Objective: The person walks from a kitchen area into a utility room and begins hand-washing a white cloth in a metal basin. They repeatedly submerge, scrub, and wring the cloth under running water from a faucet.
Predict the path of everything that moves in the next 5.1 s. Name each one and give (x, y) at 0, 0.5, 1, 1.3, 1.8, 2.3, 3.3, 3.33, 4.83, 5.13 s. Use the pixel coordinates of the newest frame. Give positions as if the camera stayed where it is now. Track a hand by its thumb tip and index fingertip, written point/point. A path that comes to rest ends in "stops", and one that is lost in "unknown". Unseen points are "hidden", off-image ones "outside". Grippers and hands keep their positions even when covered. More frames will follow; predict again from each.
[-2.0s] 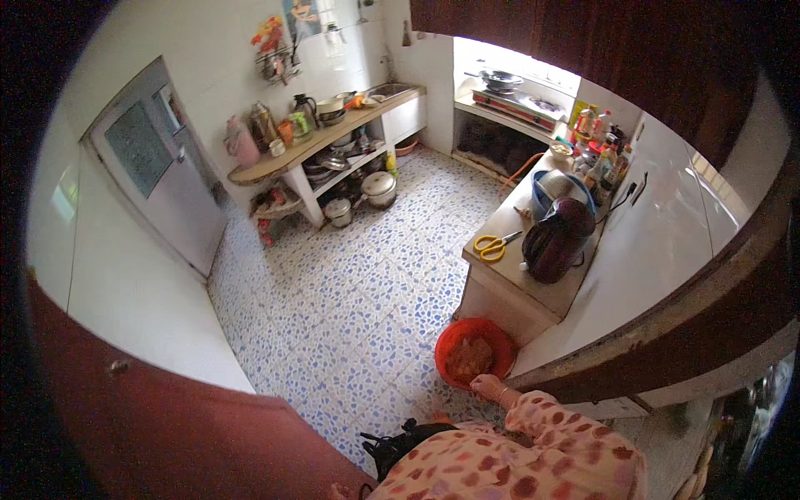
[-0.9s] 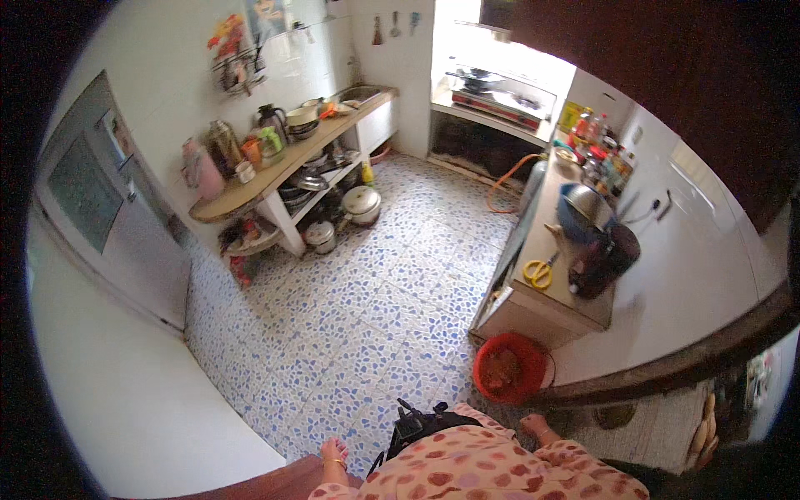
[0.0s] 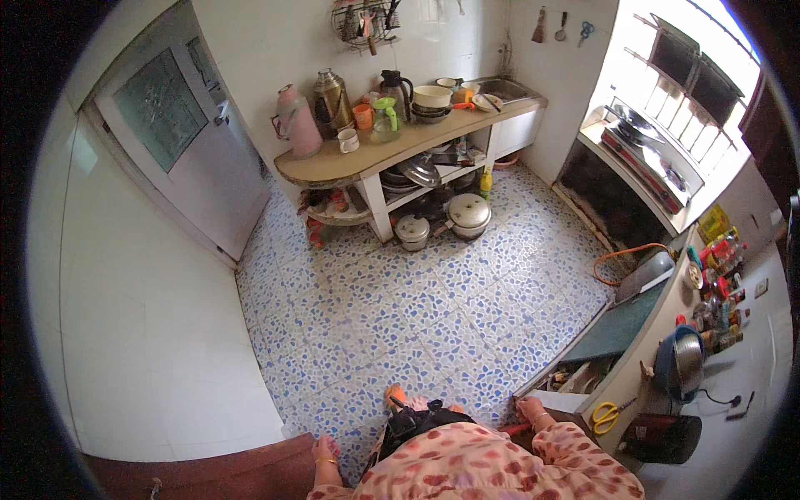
left hand: (322, 436)/(324, 438) (296, 375)/(299, 379) (295, 347)/(302, 350) (296, 336)/(303, 340) (307, 324)/(315, 327) (308, 333)/(314, 335) (275, 359)/(282, 359) (276, 361)/(282, 361) (226, 320)/(231, 319) (207, 298)/(211, 297)
right hand: (515, 402)/(514, 404) (486, 358)/(485, 360) (471, 322)/(470, 325) (467, 286)/(466, 290) (472, 264)/(471, 268) (454, 251)/(455, 255) (385, 242)/(387, 246) (384, 242)/(386, 246) (319, 217)/(324, 221) (312, 215)/(316, 222)

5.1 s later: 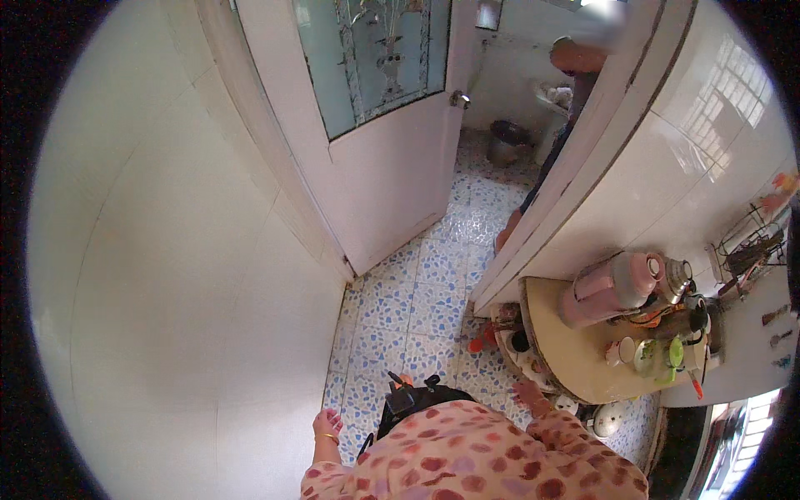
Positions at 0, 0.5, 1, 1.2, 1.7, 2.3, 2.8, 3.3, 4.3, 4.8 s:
left hand: (322, 409)/(329, 411) (309, 378)/(315, 382) (309, 317)/(314, 320) (318, 251)/(324, 253) (395, 120)/(400, 123) (447, 91)/(452, 95) (485, 81)/(489, 85) (503, 76)/(507, 80) (575, 75)/(578, 79) (551, 63)/(554, 66)
right hand: (512, 383)/(508, 386) (489, 357)/(490, 362) (479, 291)/(478, 296) (484, 265)/(482, 271) (485, 218)/(480, 225) (490, 176)/(485, 183) (498, 145)/(495, 148) (513, 122)/(510, 122) (562, 100)/(557, 98) (568, 99)/(566, 98)

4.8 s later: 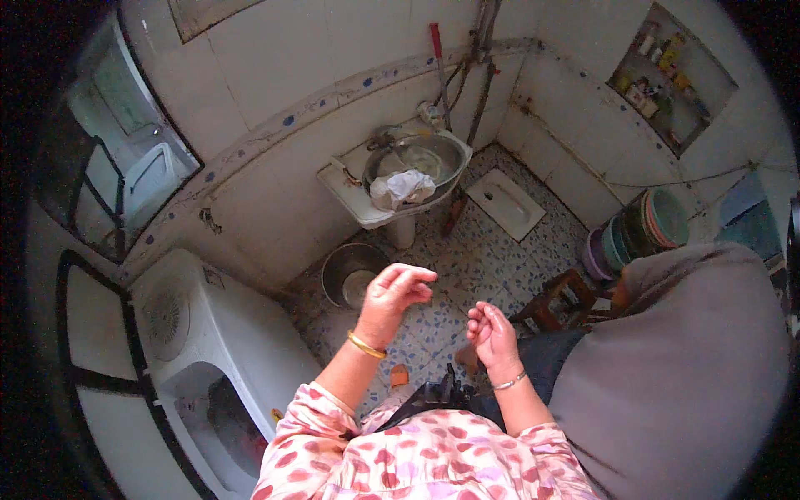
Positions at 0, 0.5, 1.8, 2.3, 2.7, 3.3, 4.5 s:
white garment with black lettering: (401, 189) (401, 189) (400, 190) (393, 147) (387, 126) (378, 170) (395, 171)
left hand: (410, 273)/(422, 274) (326, 253)/(335, 251) (320, 203)/(325, 200) (374, 169)/(367, 170) (403, 158)/(389, 157) (340, 161)/(353, 150) (346, 174)/(353, 178)
right hand: (491, 308)/(482, 305) (477, 246)/(469, 245) (414, 191)/(412, 185) (400, 123)/(389, 127) (395, 92)/(379, 98) (398, 141)/(393, 144) (382, 177)/(380, 179)

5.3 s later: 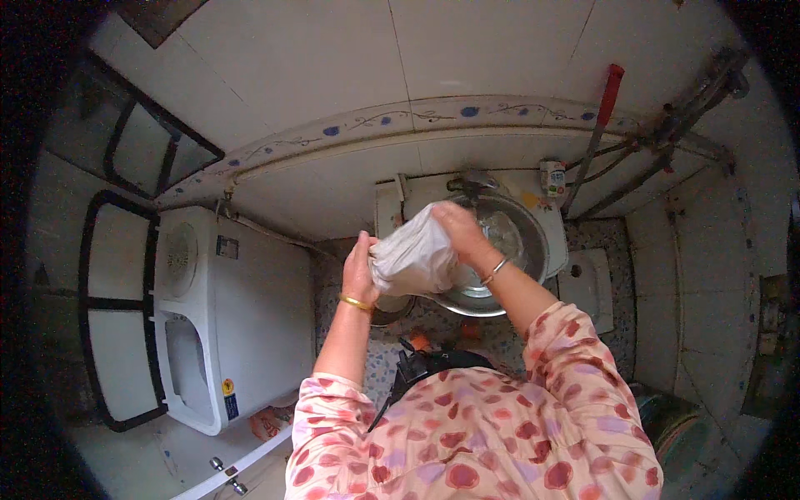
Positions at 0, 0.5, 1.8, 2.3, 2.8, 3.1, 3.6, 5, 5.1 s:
white garment with black lettering: (414, 256) (433, 263) (406, 265) (391, 266) (397, 264) (417, 258) (432, 265) (378, 278) (366, 283)
left hand: (365, 235)/(380, 244) (355, 238)/(365, 238) (339, 247)/(393, 231) (320, 256)/(356, 226) (321, 265)/(339, 235) (318, 272)/(335, 248) (369, 284)/(369, 264) (331, 254)/(345, 243) (350, 256)/(358, 242)
right hand: (433, 211)/(427, 213) (387, 289)/(384, 283) (421, 217)/(421, 212) (445, 263)/(440, 258) (481, 226)/(469, 217) (506, 215)/(493, 205) (517, 203)/(503, 194) (395, 342)/(384, 341) (401, 356)/(390, 354)

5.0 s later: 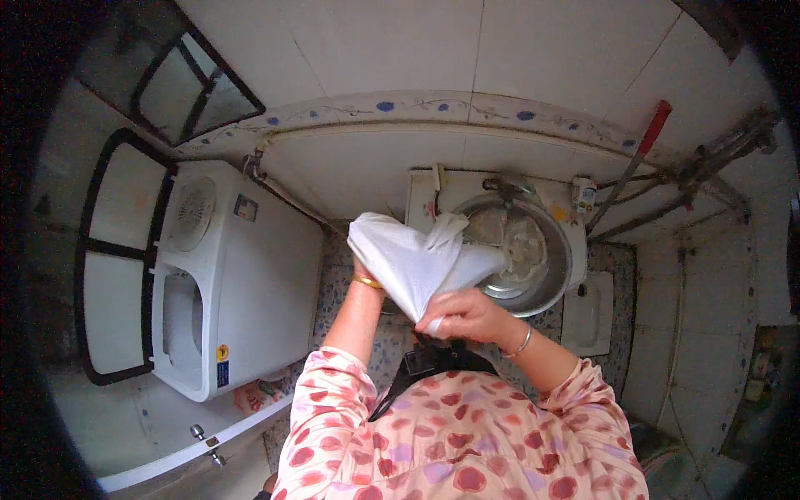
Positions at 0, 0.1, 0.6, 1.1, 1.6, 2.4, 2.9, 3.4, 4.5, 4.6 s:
white garment with black lettering: (419, 260) (406, 263) (394, 244) (385, 252) (404, 245) (470, 250) (446, 285) (443, 285) (459, 266) (456, 267)
left hand: (367, 228)/(384, 219) (391, 233)/(400, 220) (427, 239)/(425, 216) (397, 235)/(393, 211) (370, 231)/(372, 213) (358, 237)/(368, 217) (360, 277)/(358, 261) (353, 291)/(355, 275) (431, 250)/(449, 251) (432, 250)/(451, 250)
right hand: (435, 326)/(423, 324) (433, 342)/(421, 339) (455, 242)/(450, 222) (447, 254)/(444, 237) (514, 206)/(509, 196) (579, 251)/(577, 234) (544, 316)/(539, 310) (516, 324)/(521, 325) (484, 311)/(479, 288) (477, 315)/(470, 292)

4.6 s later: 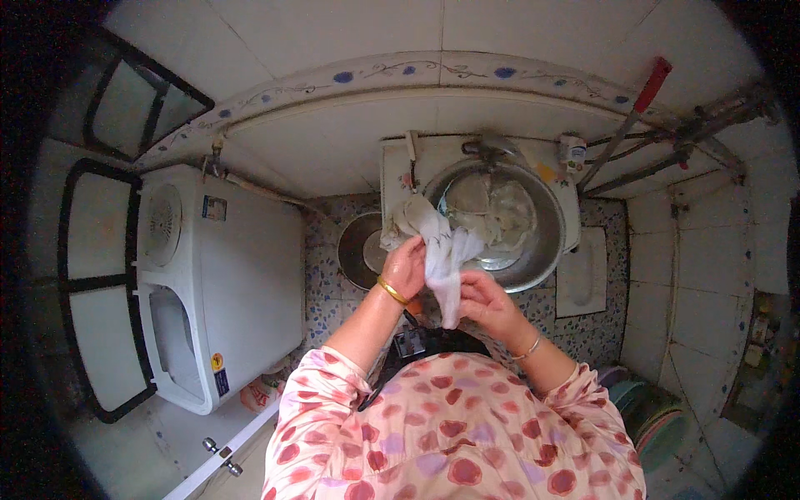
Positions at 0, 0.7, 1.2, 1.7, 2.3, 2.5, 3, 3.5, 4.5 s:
white garment with black lettering: (439, 249) (417, 212) (426, 214) (427, 212) (424, 211) (425, 212) (426, 212) (429, 199) (439, 215)
left hand: (412, 230)/(433, 227) (360, 177)/(419, 164) (385, 199)/(411, 183) (381, 209)/(402, 189) (378, 211)/(400, 190) unknown
right hand: (467, 305)/(457, 278) (474, 284)/(472, 279) (550, 184)/(549, 176) (541, 181)/(546, 175) (538, 184)/(551, 177) (537, 182)/(551, 177) (543, 187)/(545, 185) (441, 227)/(427, 213) (412, 229)/(409, 220)

